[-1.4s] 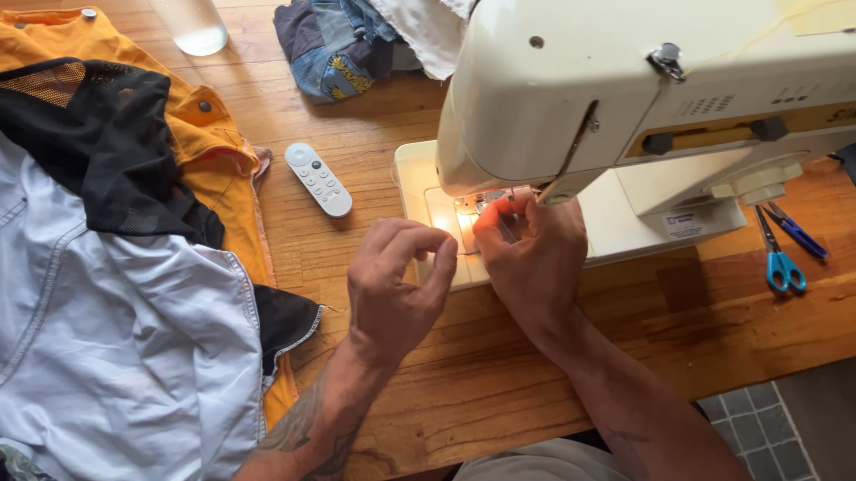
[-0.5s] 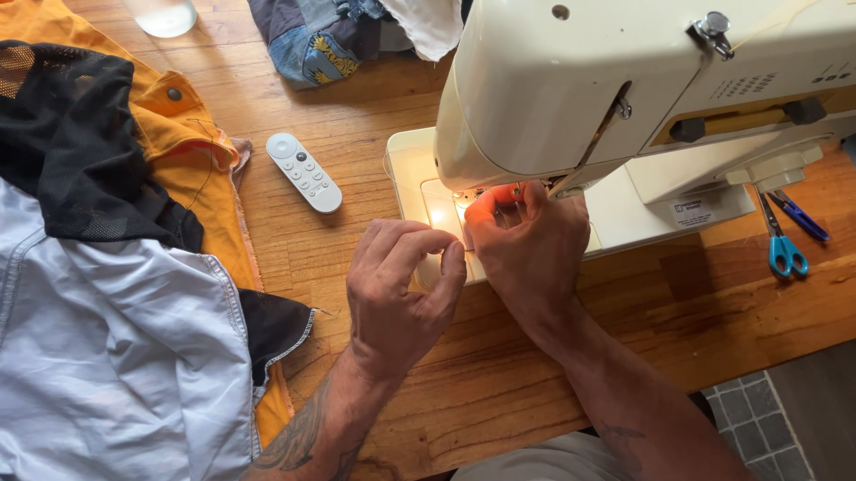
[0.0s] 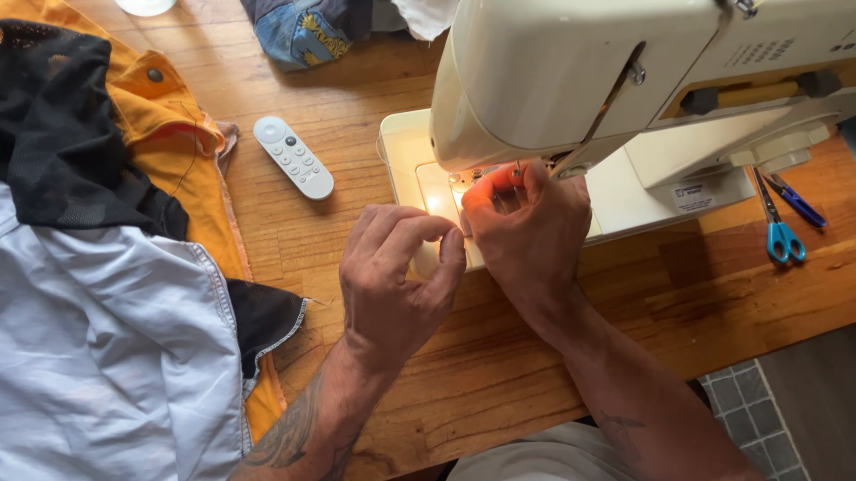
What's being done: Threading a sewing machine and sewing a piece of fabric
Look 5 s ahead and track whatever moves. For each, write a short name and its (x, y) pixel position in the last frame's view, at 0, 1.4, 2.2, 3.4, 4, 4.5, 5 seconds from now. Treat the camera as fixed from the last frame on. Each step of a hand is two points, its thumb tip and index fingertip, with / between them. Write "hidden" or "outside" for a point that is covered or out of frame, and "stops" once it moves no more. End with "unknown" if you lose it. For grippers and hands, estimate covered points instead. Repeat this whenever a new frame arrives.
thin yellow sewing thread: (463, 224) (462, 226) (465, 224) (473, 183) stops
left hand: (450, 225)/(451, 238) (453, 233)/(454, 244) (452, 231)/(455, 243) (469, 174)/(461, 180) (479, 173)/(453, 180) (465, 171)/(451, 181) (462, 173)/(447, 184)
right hand: (495, 184)/(507, 201) (502, 181)/(510, 198) (495, 183)/(504, 192) (480, 191)/(492, 185) (487, 200)/(495, 187) stops

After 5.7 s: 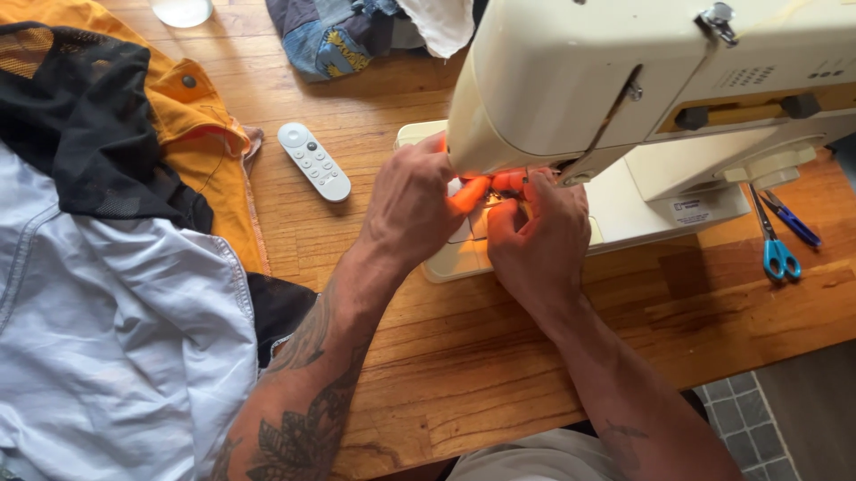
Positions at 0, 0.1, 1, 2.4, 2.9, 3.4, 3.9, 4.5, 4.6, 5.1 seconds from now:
left hand: (491, 175)/(468, 181) (487, 174)/(463, 183) (465, 176)/(447, 185) (480, 198)/(478, 204) (467, 188)/(464, 197) (466, 190)/(468, 193) (467, 191)/(467, 193) (467, 192)/(469, 191) (467, 193)/(469, 192) (466, 191)/(462, 198)
right hand: (504, 207)/(502, 186) (506, 206)/(504, 187) (504, 202)/(509, 195) (495, 205)/(498, 202) stops

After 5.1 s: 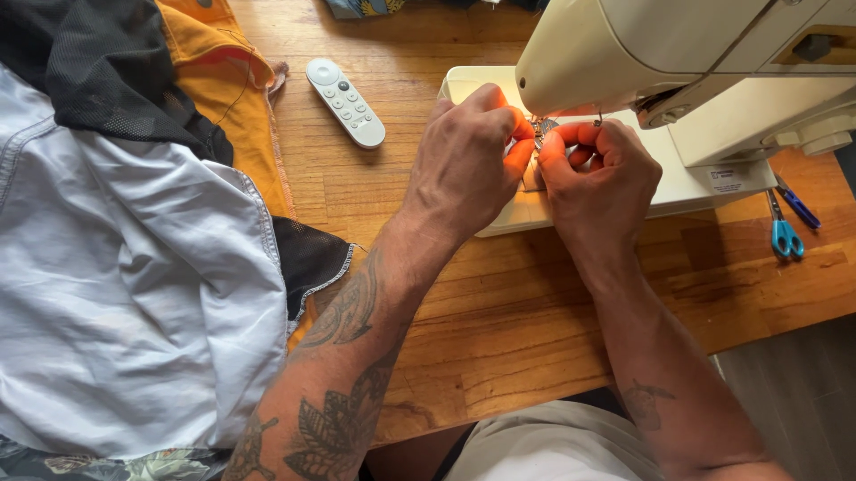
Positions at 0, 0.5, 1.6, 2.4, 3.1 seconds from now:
left hand: (519, 139)/(515, 146) (523, 138)/(517, 143) (529, 132)/(518, 145) (536, 130)/(511, 138) (533, 125)/(506, 133)
right hand: (560, 143)/(555, 149) (560, 139)/(557, 144) (550, 140)/(559, 132) (551, 158)/(551, 140) (561, 161)/(555, 150)

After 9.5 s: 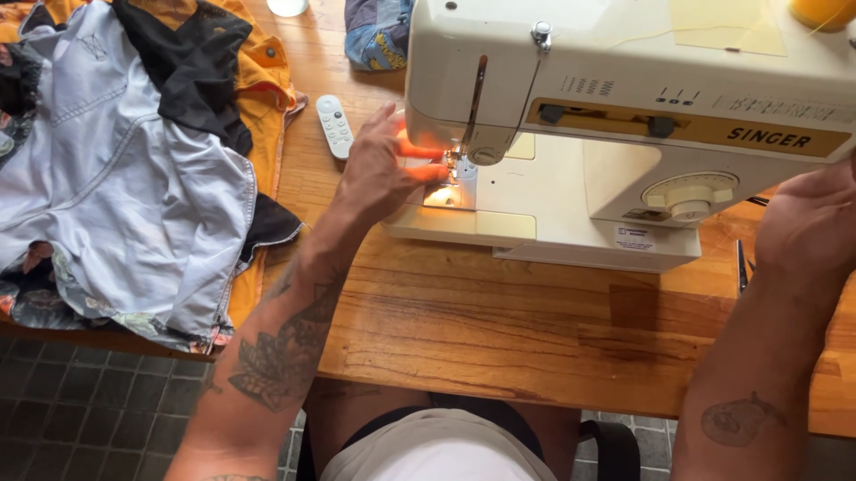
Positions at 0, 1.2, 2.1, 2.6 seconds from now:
thin yellow sewing thread: (444, 163) (430, 186) (447, 189) (430, 194)
left hand: (447, 176)/(439, 158) (398, 167)/(392, 164) (429, 164)/(423, 161) (388, 168)/(374, 152)
right hand: outside (467, 213)/(459, 202) (464, 221)/(458, 219) (464, 217)/(462, 221)

